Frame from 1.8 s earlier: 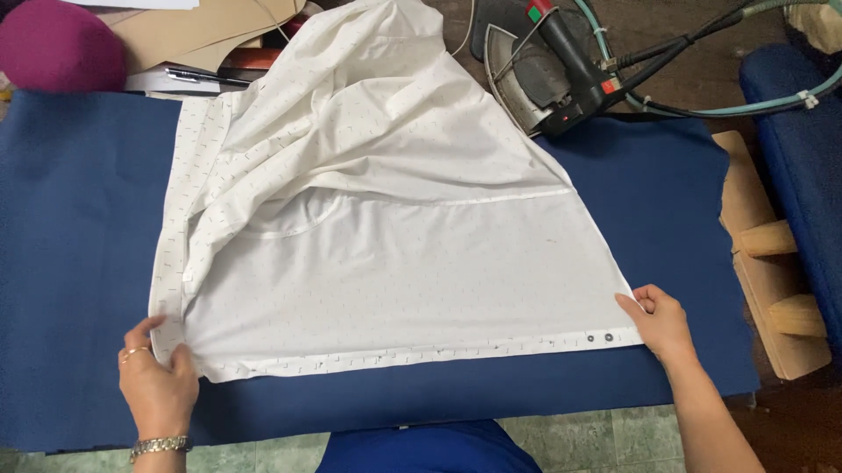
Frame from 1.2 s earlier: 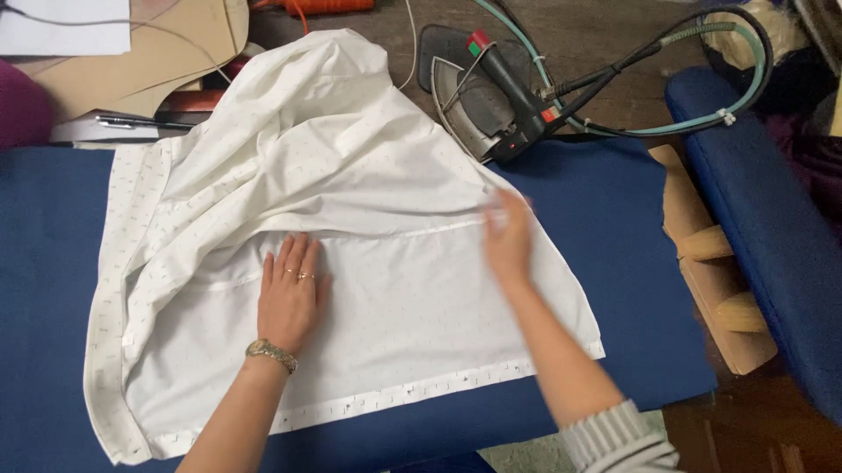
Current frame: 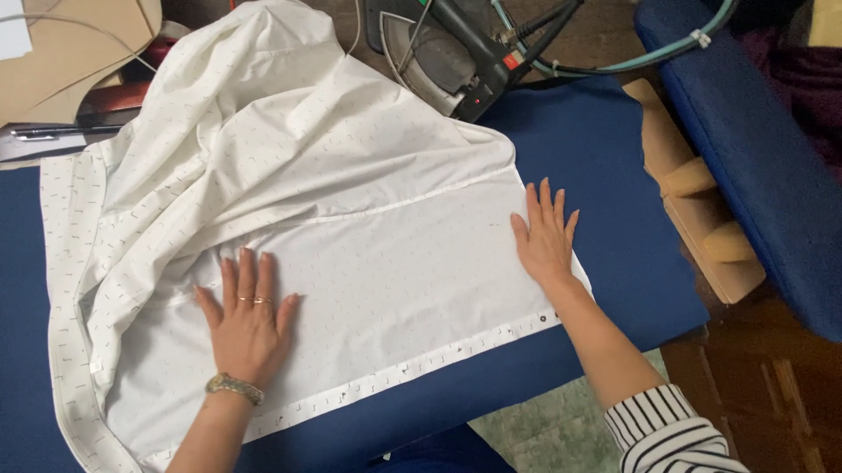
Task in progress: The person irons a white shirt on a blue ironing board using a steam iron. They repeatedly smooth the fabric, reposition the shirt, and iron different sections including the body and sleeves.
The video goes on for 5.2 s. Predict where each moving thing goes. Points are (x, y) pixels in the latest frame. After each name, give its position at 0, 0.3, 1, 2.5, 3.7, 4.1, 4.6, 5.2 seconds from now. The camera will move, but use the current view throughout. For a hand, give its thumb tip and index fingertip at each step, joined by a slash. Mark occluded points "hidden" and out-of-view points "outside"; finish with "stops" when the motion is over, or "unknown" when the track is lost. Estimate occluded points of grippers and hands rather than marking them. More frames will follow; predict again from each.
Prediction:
steam iron: (450, 55) (450, 55) (450, 55) (435, 235) (432, 268) (371, 277) (326, 283) (482, 260)
left hand: (296, 295)/(269, 255) (372, 352)/(344, 294) (320, 303)/(281, 262) (252, 359)/(226, 326) (312, 302)/(273, 272) (261, 311)/(241, 280) (229, 344)/(218, 308) (214, 345)/(209, 314)
right hand: (515, 216)/(530, 187) (413, 302)/(421, 254) (460, 248)/(466, 209) (432, 235)/(423, 220) (410, 279)/(426, 256) (340, 287)/(364, 274) (307, 288)/(326, 282) (476, 259)/(487, 261)

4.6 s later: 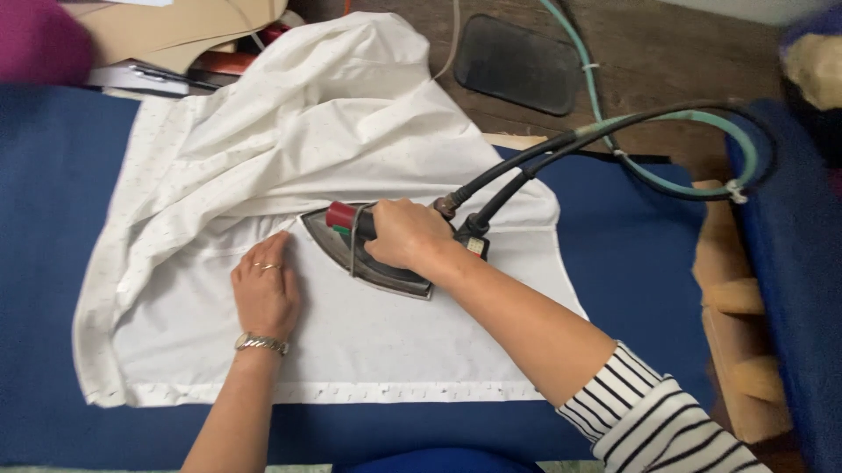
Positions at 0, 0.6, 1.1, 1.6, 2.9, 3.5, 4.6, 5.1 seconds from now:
white patterned shirt: (329, 223) (329, 223) (329, 223) (329, 223) (329, 223) (329, 223) (307, 250) (281, 268)
steam iron: (384, 247) (529, 275) (551, 283) (451, 304) (515, 317) (404, 264) (267, 288) (262, 289)
left hand: (284, 271)/(287, 237) (273, 267)/(279, 239) (299, 271)/(290, 241) (287, 288)/(249, 253) (300, 277)/(270, 243) (291, 279)/(258, 248) (147, 295)/(103, 298) (110, 291)/(102, 299)
right hand: (373, 241)/(390, 242) (528, 266)/(537, 272) (554, 299)/(554, 276) (440, 341)/(446, 314) (503, 328)/(511, 310) (367, 245)/(398, 240) (208, 286)/(257, 276) (205, 289)/(254, 282)

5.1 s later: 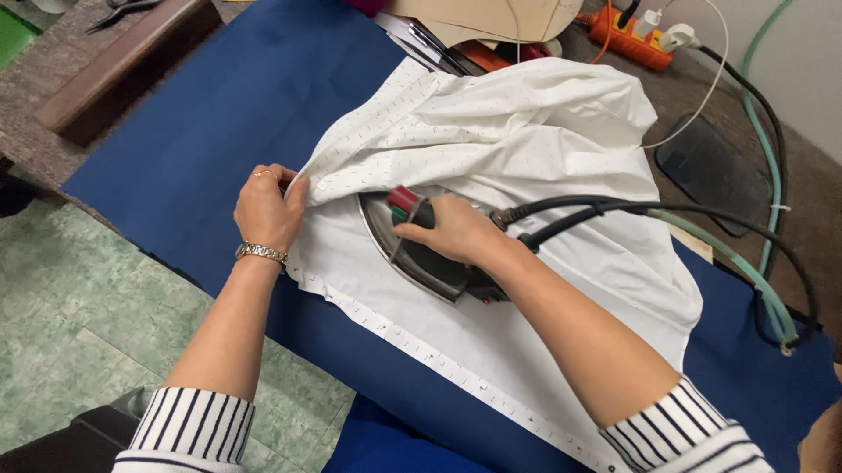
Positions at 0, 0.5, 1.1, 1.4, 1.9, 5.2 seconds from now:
white patterned shirt: (493, 236) (484, 223) (480, 214) (482, 221) (492, 214) hidden
steam iron: (434, 244) (385, 225) (417, 239) (427, 254) (464, 273) (715, 196)
left hand: (305, 183)/(295, 186) (305, 180)/(297, 180) (291, 203)/(281, 208) (318, 207)/(291, 202) (306, 193)/(294, 194) unknown
right hand: (396, 221)/(435, 235) (341, 205)/(389, 210) (383, 235)/(423, 232) (396, 249)/(435, 249) (434, 275)/(470, 272) (747, 159)/(755, 168)

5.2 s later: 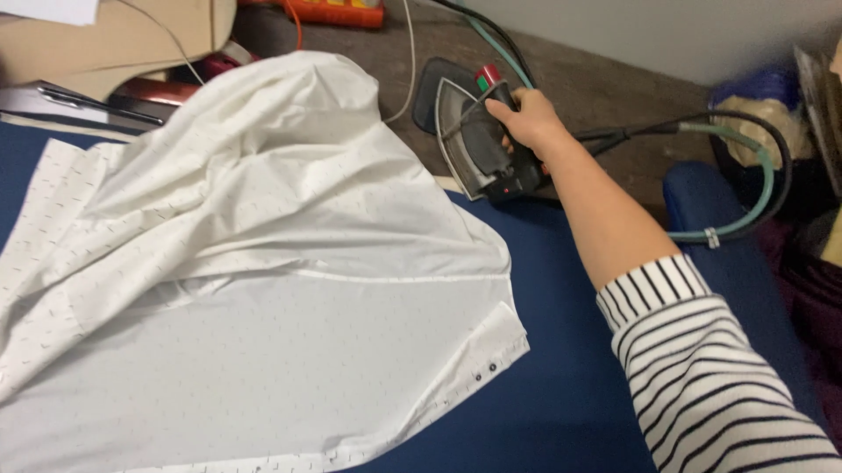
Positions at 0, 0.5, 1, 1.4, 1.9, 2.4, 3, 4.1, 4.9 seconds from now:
white patterned shirt: hidden (274, 248) (339, 243) (367, 268) (388, 171) (351, 316) (341, 286) (359, 303) (446, 307)
steam iron: (487, 142) (558, 108) stops
right hand: (487, 102)/(501, 105) (517, 289)/(528, 293) (629, 402)/(643, 420) (612, 334)/(623, 332) (769, 210)/(778, 209) (598, 443)/(621, 446) (484, 190)/(496, 184) (512, 240)/(492, 225) (634, 229)/(569, 215)

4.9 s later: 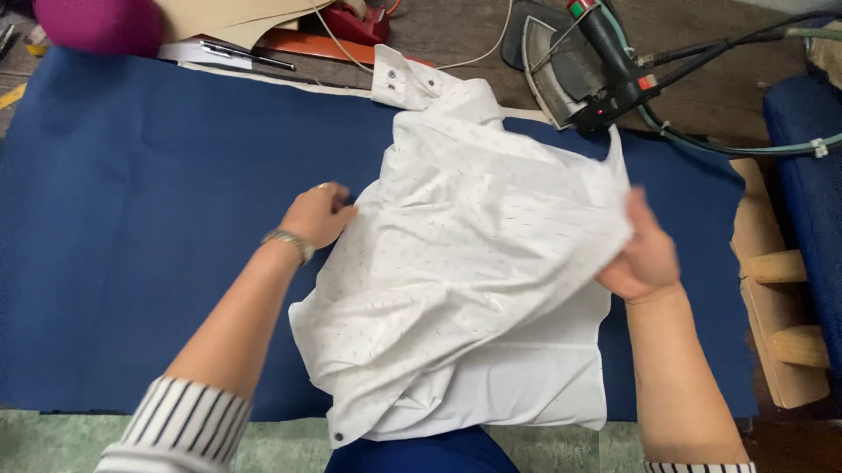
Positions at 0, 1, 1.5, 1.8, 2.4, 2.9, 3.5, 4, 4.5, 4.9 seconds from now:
white patterned shirt: (454, 269) (296, 275) (342, 272) (338, 282) (345, 280) (336, 265) (342, 262) (357, 247) (371, 247) (375, 246)
left hand: (353, 212)/(344, 197) (165, 297)/(110, 246) (47, 192)/(57, 156) (52, 241)/(14, 210) (258, 228)/(260, 200) (149, 126)/(147, 125) (233, 301)/(232, 299) (252, 330)/(238, 346) (255, 337)/(211, 345) (232, 330)/(191, 351)
right hand: (634, 186)/(573, 177) (262, 4)/(197, 59) (279, 118)/(265, 134) (529, 160)/(527, 158) (561, 201)/(583, 184) (576, 160)/(581, 162) (603, 257)/(609, 265) (586, 292)/(594, 312) (601, 306)/(614, 327) (595, 305)/(613, 327)

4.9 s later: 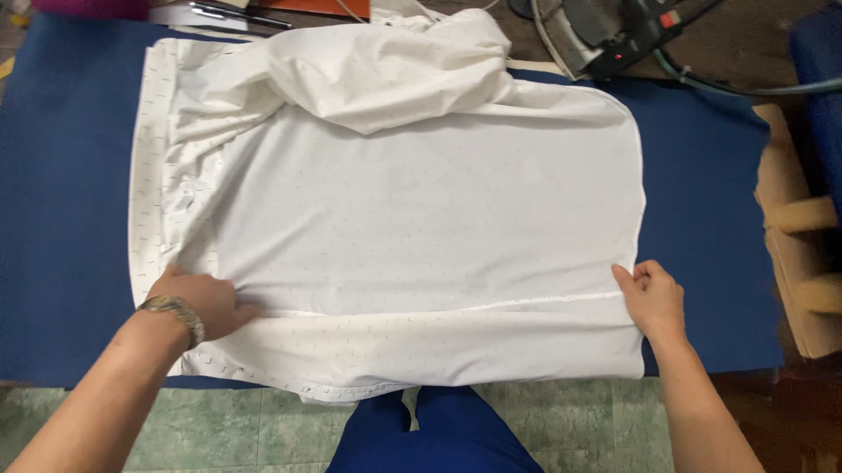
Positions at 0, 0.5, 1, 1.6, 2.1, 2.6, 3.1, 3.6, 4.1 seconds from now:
white patterned shirt: (395, 217) (395, 223) (384, 234) (363, 258) (337, 268) (335, 241) (335, 241) (344, 239) (344, 233)
left hand: (259, 304)/(221, 326) (159, 232)/(140, 226) (169, 230)/(137, 228) (168, 207)/(115, 193) (144, 226)/(138, 227) (153, 197)/(105, 202) (248, 240)/(206, 207) (393, 362)/(382, 346) (394, 357)/(381, 353)
right hand: (617, 268)/(635, 289) (549, 237)/(550, 236) (202, 330)/(204, 331) (508, 194)/(497, 183) (600, 146)/(604, 139) (597, 148)/(604, 132) (567, 214)/(586, 186) (586, 305)/(603, 321) (586, 320)/(600, 339)

